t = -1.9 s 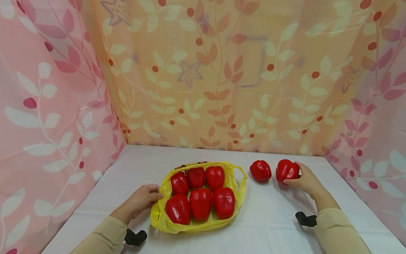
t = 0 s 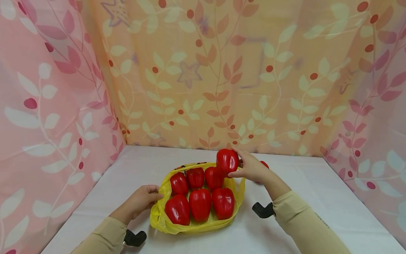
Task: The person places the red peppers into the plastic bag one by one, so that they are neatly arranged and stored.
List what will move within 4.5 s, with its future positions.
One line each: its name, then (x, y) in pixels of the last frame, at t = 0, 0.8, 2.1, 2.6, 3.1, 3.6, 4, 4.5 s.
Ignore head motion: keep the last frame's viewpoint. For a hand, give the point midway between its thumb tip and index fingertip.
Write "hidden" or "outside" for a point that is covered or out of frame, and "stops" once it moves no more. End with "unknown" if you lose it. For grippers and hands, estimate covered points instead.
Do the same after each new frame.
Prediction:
red bell pepper: (227, 162) (197, 175) (188, 181) stops
right hand: (229, 162) (198, 174) (189, 180) (189, 180) (194, 177) (212, 167) (229, 159) (247, 157)

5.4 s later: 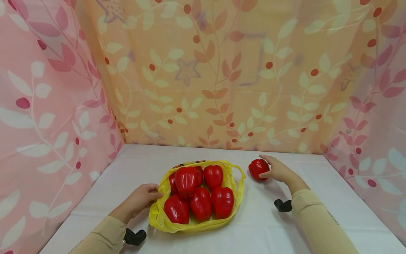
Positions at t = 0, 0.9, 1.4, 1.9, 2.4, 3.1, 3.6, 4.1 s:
red bell pepper: (258, 169) (259, 173) (259, 172) (257, 170) (256, 167) (245, 159) (227, 161) (213, 170)
right hand: (259, 166) (261, 173) (262, 172) (259, 171) (260, 169) (248, 162) (230, 164) (216, 172)

